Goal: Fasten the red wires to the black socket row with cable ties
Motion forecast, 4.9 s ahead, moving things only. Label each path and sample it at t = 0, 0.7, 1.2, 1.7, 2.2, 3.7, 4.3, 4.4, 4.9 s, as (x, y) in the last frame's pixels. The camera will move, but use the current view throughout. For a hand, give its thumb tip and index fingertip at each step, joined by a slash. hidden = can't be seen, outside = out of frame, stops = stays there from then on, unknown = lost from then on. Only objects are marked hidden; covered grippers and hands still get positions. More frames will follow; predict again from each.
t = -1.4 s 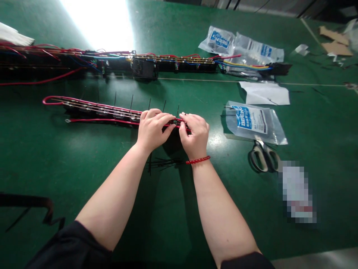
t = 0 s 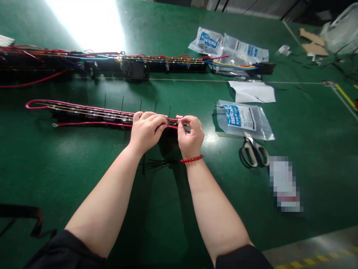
left hand: (165, 124)/(167, 125) (165, 123)/(167, 126) (164, 125)/(167, 126) (163, 135)/(171, 125) (164, 127)/(167, 126) (161, 133)/(169, 134) (165, 133)/(170, 134) stops
right hand: (181, 120)/(177, 120) (180, 120)/(174, 120) (173, 126)/(166, 117) (177, 126)/(166, 116) (171, 127)/(166, 118) (173, 127)/(168, 120) (174, 129)/(167, 121) (175, 127)/(168, 121) (173, 124)/(168, 122)

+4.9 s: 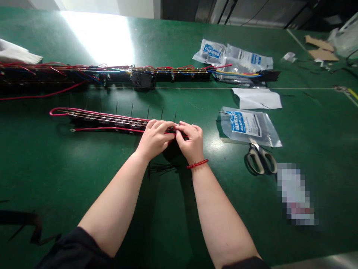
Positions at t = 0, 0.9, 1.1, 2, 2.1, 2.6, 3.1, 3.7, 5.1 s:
right hand: (177, 130)/(173, 128) (179, 128)/(177, 129) (179, 129)/(177, 130) (180, 128)/(176, 127) (179, 128)/(177, 128) (179, 128)/(177, 128) (181, 126)/(180, 128) (195, 110)/(196, 113) (178, 124)/(177, 125)

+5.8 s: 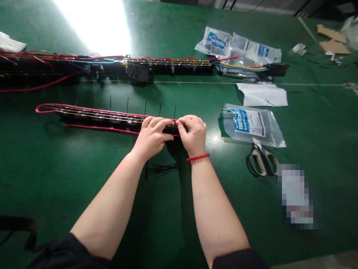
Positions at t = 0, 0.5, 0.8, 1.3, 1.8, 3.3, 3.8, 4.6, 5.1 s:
left hand: (166, 136)/(173, 140) (169, 134)/(175, 136) (171, 134)/(174, 136) (175, 131)/(174, 132) (176, 134)/(175, 133) (173, 130)/(174, 133) (172, 129)/(174, 131) (172, 132)/(174, 131) (173, 131)/(171, 132)
right hand: (178, 121)/(177, 123) (179, 120)/(178, 123) (175, 122)/(174, 125) (175, 124)/(175, 126) (173, 127)/(173, 127) (179, 127)/(171, 127) stops

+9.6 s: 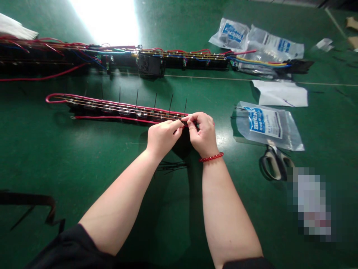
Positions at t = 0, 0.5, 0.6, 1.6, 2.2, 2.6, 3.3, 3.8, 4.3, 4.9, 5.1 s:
left hand: (179, 125)/(182, 128) (179, 127)/(180, 130) (179, 126)/(181, 128) (181, 124)/(182, 122) (180, 124)/(181, 123) (180, 124)/(180, 123) (178, 122)/(181, 115) stops
right hand: (190, 121)/(188, 123) (190, 120)/(188, 123) (190, 120)/(188, 122) (192, 118)/(193, 112) (190, 128)/(195, 119) (192, 128)/(193, 119) (192, 127)/(194, 120) stops

